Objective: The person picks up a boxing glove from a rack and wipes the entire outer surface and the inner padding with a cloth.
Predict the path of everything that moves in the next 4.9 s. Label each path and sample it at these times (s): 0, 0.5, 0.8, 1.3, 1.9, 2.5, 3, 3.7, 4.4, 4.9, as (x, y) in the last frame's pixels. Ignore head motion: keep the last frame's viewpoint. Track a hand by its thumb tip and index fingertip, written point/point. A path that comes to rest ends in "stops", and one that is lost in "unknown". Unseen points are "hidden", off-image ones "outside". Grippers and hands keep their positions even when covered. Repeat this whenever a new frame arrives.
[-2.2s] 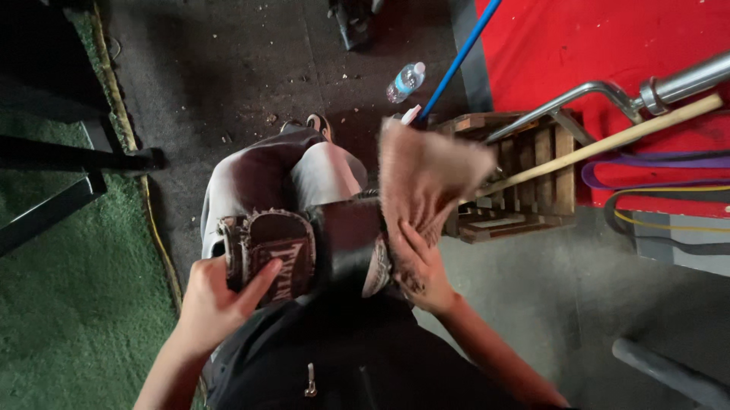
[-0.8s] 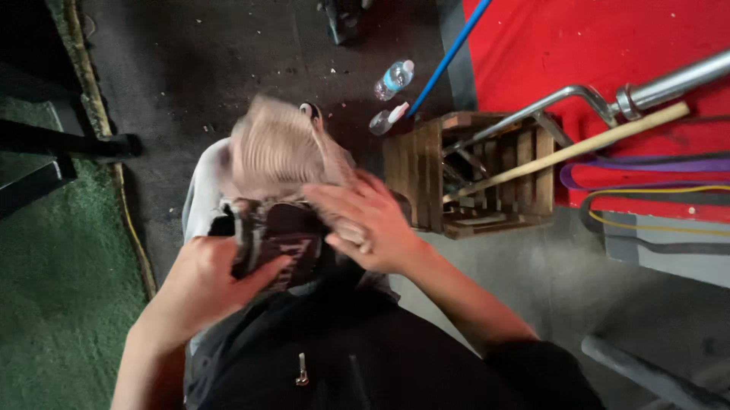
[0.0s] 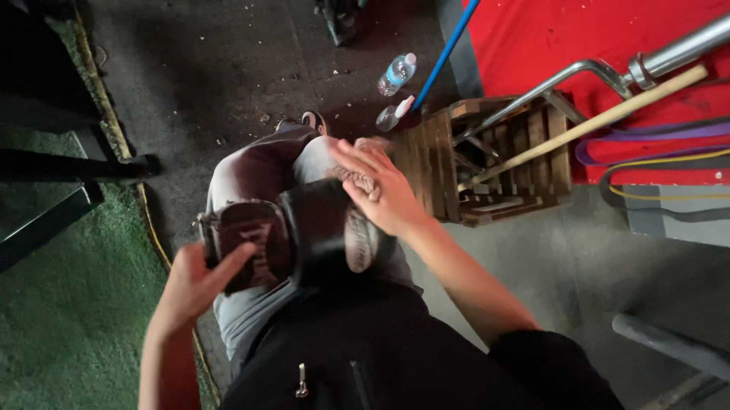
black boxing glove: (310, 236) (288, 229) (295, 219) (278, 215) (283, 207) (295, 206) (295, 205) (301, 204) (311, 229) (310, 242)
pink cloth: (363, 169) (346, 173) (333, 157) (329, 168) (342, 175) (340, 158) (346, 167) (378, 178) (366, 175) (303, 187)
left hand: (259, 255)/(234, 279) (239, 234)/(222, 239) (242, 210)/(224, 221) (246, 200)/(256, 182) (278, 206)/(267, 175) (292, 177)/(279, 164) (325, 200)/(295, 157) (331, 197)/(298, 155) (325, 265)/(282, 208) (294, 290)/(261, 246)
right hand: (343, 198)/(332, 165) (344, 238)/(332, 209) (328, 170)/(328, 151) (340, 244)/(322, 218) (339, 252)/(328, 218) (318, 156)/(319, 133) (339, 190)/(332, 157) (361, 226)/(364, 183) (370, 234)/(358, 221) (332, 177)/(315, 182)

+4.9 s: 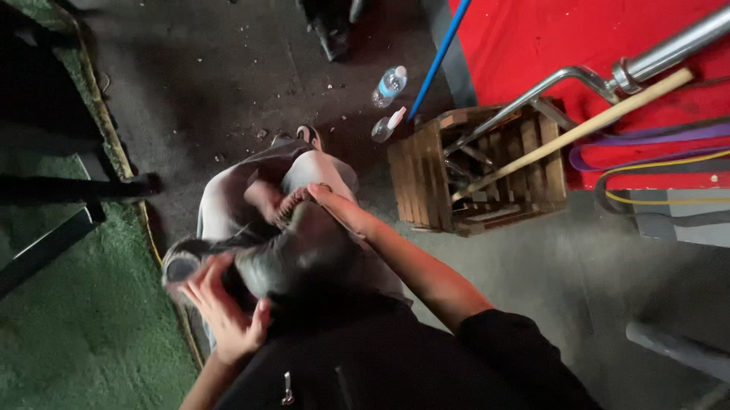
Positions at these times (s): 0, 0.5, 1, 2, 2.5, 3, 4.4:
black boxing glove: (285, 260) (319, 241) (313, 249) (285, 265) (261, 244) (238, 232) (232, 251)
pink cloth: (285, 203) (349, 205) (297, 210) (301, 219) (315, 178) (306, 181) (248, 162)
left hand: (267, 308)/(237, 265) (326, 268)/(317, 241) (321, 290)/(306, 261) (310, 326)/(289, 276) (220, 254)/(205, 261) (178, 235)/(180, 246) (206, 238)/(181, 198)
right hand: (314, 192)/(298, 197) (374, 239)/(364, 225) (317, 217)/(312, 232) (305, 223)/(321, 243) (381, 184)/(368, 155) (324, 259)/(317, 229) (267, 229)/(239, 183)

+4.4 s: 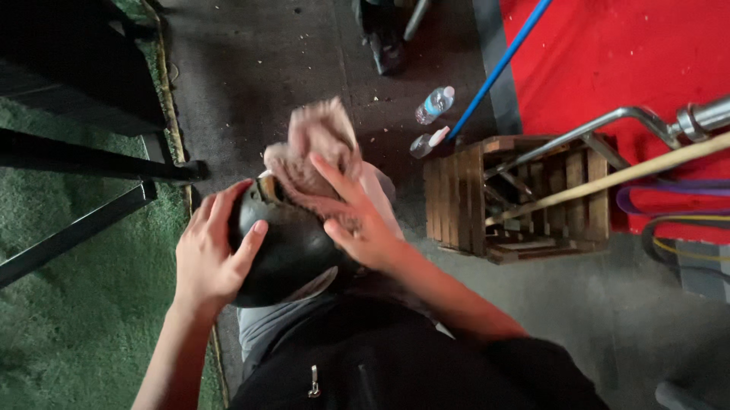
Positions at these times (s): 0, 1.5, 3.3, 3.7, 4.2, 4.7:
black boxing glove: (287, 245) (275, 264) (297, 239) (270, 234) (300, 231) (278, 236)
pink cloth: (319, 165) (334, 213) (338, 163) (337, 206) (371, 198) (336, 190)
left hand: (268, 229)/(250, 190) (232, 257)/(262, 218) (296, 186)/(274, 192) (236, 182)/(229, 185) (285, 204)/(258, 180) (247, 195)/(237, 183)
right hand: (327, 229)/(307, 183) (336, 273)/(332, 221) (354, 216)/(319, 174) (341, 277)/(334, 228) (377, 234)/(351, 192) (358, 275)/(334, 200)

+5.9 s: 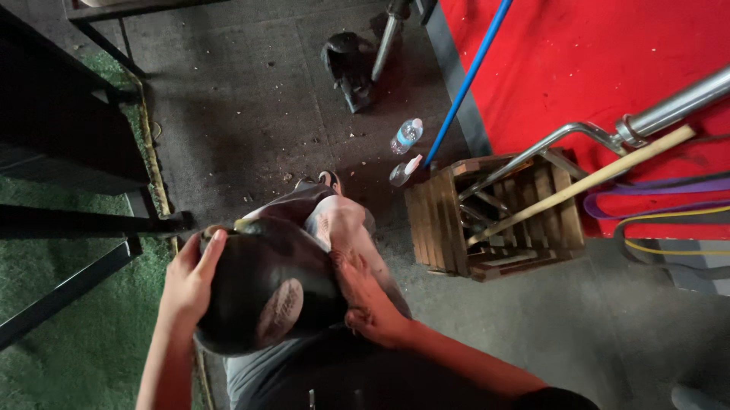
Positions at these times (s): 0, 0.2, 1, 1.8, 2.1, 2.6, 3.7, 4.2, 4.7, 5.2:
black boxing glove: (268, 285) (266, 283) (265, 295) (273, 283) (276, 284) (303, 289) (299, 259) (268, 269) (263, 269) (267, 277)
pink cloth: (344, 233) (337, 236) (336, 256) (342, 258) (314, 233) (345, 249) (343, 228) (301, 215) (324, 237) (329, 227)
left hand: (219, 241)/(226, 249) (244, 256)/(237, 236) (214, 278)/(227, 253) (214, 264)/(227, 236) (259, 257)/(245, 233) (305, 258)/(292, 238) (300, 214)/(291, 207) (247, 225)/(250, 211) (215, 233)/(223, 227) (223, 250)/(228, 236)
right hand: (346, 316)/(342, 271) (334, 279)/(318, 244) (353, 329)/(337, 287) (341, 322)/(337, 273) (301, 285)/(296, 227) (355, 308)/(364, 252) (350, 312)/(348, 253) (298, 269)/(284, 226) (321, 276)/(312, 237) (311, 244)/(297, 212)

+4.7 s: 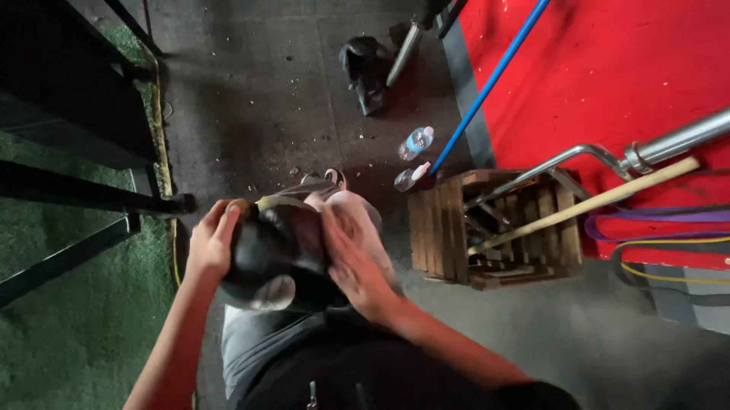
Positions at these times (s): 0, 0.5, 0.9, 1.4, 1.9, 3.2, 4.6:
black boxing glove: (279, 253) (286, 259) (281, 263) (291, 272) (286, 266) stops
pink cloth: (344, 225) (351, 216) (329, 220) (344, 218) (348, 225) (340, 211) (339, 210)
left hand: (238, 211)/(244, 207) (247, 227)/(251, 215) (229, 230)/(236, 223) (233, 242)/(235, 226) (277, 244)/(268, 214) (272, 237)/(260, 215) (299, 282)/(289, 237)
right hand: (339, 263)/(333, 225) (333, 231)/(320, 198) (329, 268)/(326, 228) (335, 237)/(339, 236) (330, 281)/(332, 255) (310, 239)/(320, 229) (330, 236)/(335, 236)

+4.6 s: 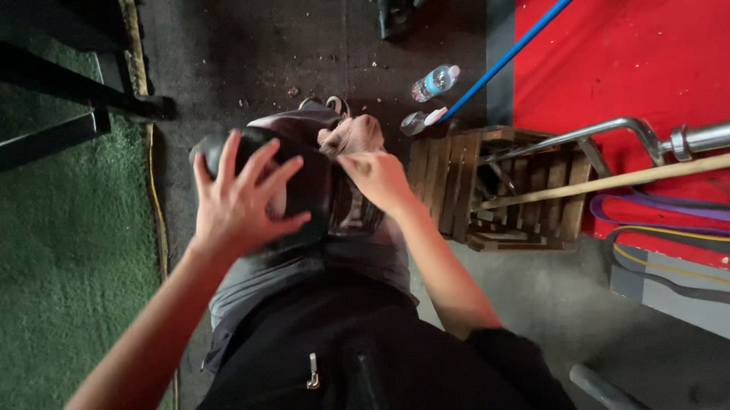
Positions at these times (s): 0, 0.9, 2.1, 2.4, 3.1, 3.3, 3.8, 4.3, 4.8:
black boxing glove: (291, 194) (291, 166) (302, 152) (296, 157) (299, 168) (302, 171) (301, 186) (295, 160) (310, 186)
pink cloth: (354, 142) (359, 128) (369, 163) (360, 116) (375, 154) (385, 165) (367, 151) (367, 152) (371, 140)
left hand: (305, 219)/(301, 167) (311, 165)/(301, 123) (300, 100)/(282, 91) (280, 127)/(237, 100) (280, 131)/(253, 115) (278, 124)/(267, 118) (276, 167)/(265, 149) (274, 110)/(262, 112) (283, 178)/(271, 159)
right hand: (340, 171)/(344, 172) (335, 155)/(338, 154) (347, 223)/(343, 187) (343, 162)/(340, 131) (374, 198)/(365, 178) (370, 204)/(366, 179) (317, 132)/(321, 91) (318, 243)/(319, 202) (313, 138)/(303, 110)

